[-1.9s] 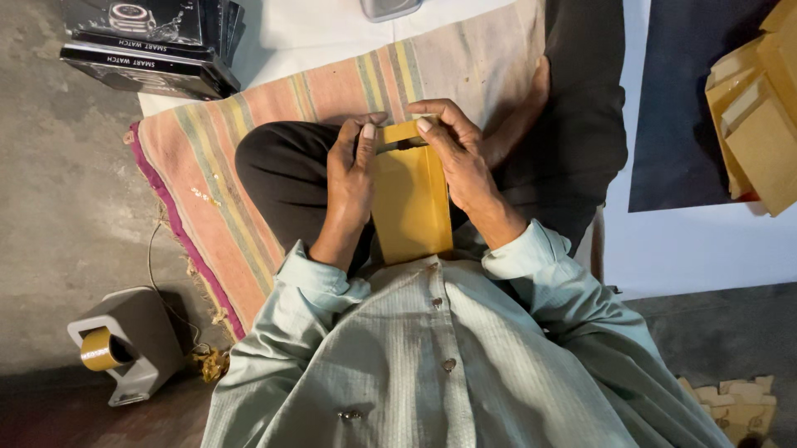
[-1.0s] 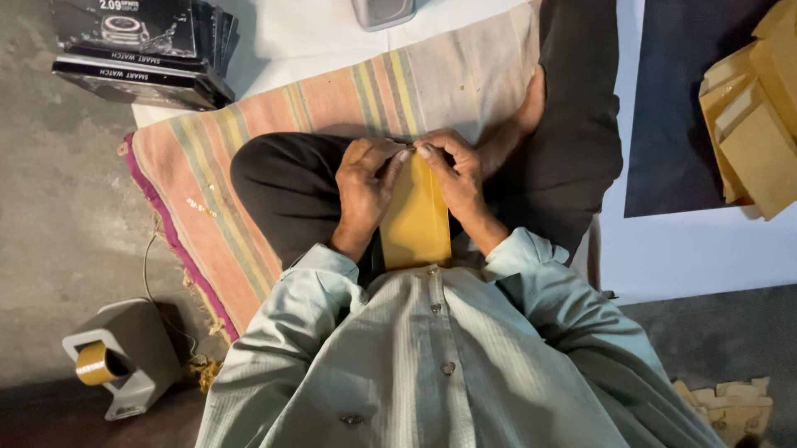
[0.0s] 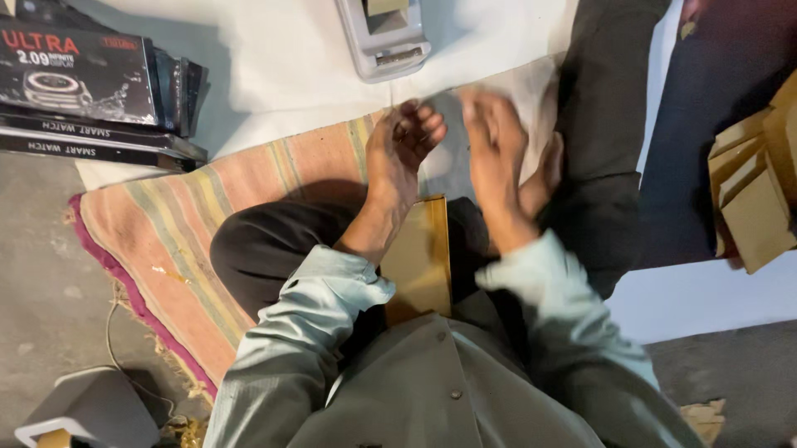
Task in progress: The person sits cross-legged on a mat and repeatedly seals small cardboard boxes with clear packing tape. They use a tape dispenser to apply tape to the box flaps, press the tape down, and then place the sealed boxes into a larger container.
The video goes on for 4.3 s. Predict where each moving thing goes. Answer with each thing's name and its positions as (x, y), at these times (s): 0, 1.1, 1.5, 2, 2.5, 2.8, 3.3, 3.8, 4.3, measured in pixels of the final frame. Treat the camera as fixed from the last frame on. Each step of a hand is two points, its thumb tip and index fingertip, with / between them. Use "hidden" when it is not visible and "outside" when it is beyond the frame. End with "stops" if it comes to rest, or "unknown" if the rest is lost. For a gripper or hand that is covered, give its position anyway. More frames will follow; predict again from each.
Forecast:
small yellow-brown cardboard box: (418, 259) (418, 259) (418, 259) (418, 259) (416, 259) (418, 250) (416, 252) (419, 254) (432, 291)
strip of clear tape: hidden (387, 111) (390, 121) (410, 117) (417, 142) (410, 173) (407, 167) (417, 168) (430, 327)
left hand: (388, 109)/(416, 101) (338, 98)/(386, 71) (354, 94)/(388, 71) (407, 94)/(409, 100) (415, 121)/(414, 124) (415, 147)/(407, 153) (403, 147)/(398, 150) (405, 156)/(407, 162) (424, 308)/(429, 305)
right hand: (464, 110)/(465, 97) (393, 106)/(392, 110) (402, 123)/(419, 104) (421, 126)/(414, 135) (421, 159)/(420, 159) (418, 186)/(423, 175) (409, 185)/(428, 182) (413, 201)/(428, 187) (424, 344)/(457, 298)

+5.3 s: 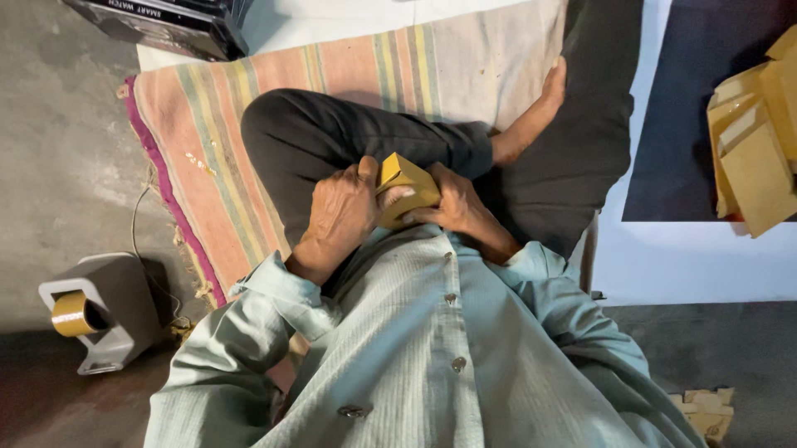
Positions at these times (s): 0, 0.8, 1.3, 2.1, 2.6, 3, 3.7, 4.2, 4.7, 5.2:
small yellow-brown cardboard box: (405, 190) (397, 185) (412, 147) hidden hidden hidden hidden hidden hidden hidden
small yellow-brown cardboard box: (757, 177) (757, 177) (757, 177) (757, 177) (757, 177) (757, 177) (701, 83) (405, 111) (443, 121) (407, 151)
left hand: (413, 189)/(372, 176) (409, 148)/(387, 140) (337, 71)/(334, 76) (418, 137)/(393, 118) (408, 122)/(390, 110) (406, 124)/(390, 111) (410, 115)/(393, 115) (363, 81)/(375, 80) (422, 145)/(419, 119) (384, 90)/(353, 40)
right hand: (406, 216)/(426, 177) (386, 202)/(409, 148) (451, 186)/(454, 151) outside (620, 141)/(623, 129) (637, 166)/(652, 165) (687, 151)/(682, 149) (448, 191)/(454, 188) (429, 101)/(445, 75) (424, 118)/(454, 64)

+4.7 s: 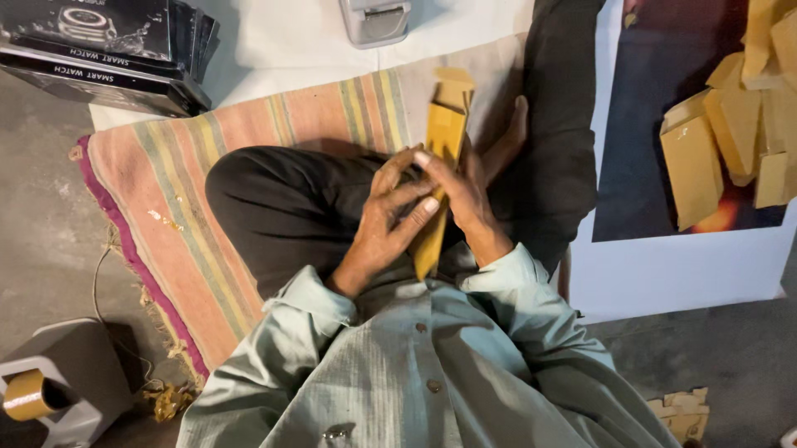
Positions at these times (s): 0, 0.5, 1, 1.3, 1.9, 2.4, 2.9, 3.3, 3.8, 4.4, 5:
small yellow-brown cardboard box: (441, 174) (410, 201) (404, 204) (406, 213) (409, 217) (405, 211) (406, 217) (408, 213) stops
strip of clear tape: hidden hidden hidden hidden hidden hidden hidden hidden hidden (375, 1) (380, 28)
left hand: (427, 200)/(423, 177) (390, 153)/(360, 112) (357, 148)/(361, 137) (378, 154)/(382, 166) (385, 152)/(387, 138) (379, 146)/(394, 144) (393, 166)/(397, 159) (399, 153)/(395, 145) (382, 39)/(401, 42) (341, 31)/(383, 18) (331, 36)/(376, 22)
right hand: (428, 158)/(439, 133) (425, 173)/(448, 125) (407, 190)/(440, 131) (413, 170)/(430, 157) (444, 136)/(425, 137) (433, 148)/(419, 147) (435, 155)/(423, 158) (424, 154)/(421, 150) (455, 71)/(453, 61) outside (381, 33)/(391, 22)

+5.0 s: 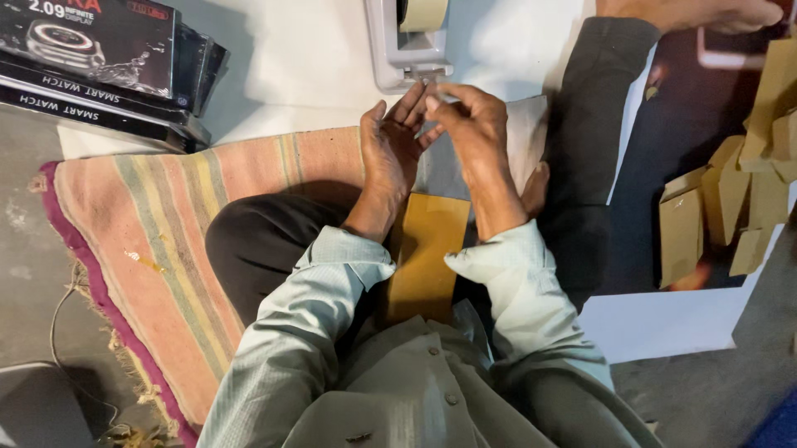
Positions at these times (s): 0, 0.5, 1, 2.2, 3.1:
strip of clear tape: (430, 95) (424, 121) (430, 125) (472, 164) (456, 183)
left hand: (378, 101)/(422, 82) (392, 97)/(425, 83) (437, 100)/(435, 92) (478, 143)/(477, 141) (470, 161)/(461, 172)
right hand: (433, 102)/(441, 88) (431, 131)/(453, 119) (435, 143)/(455, 133) (465, 185)/(467, 182) (447, 208)/(477, 202)

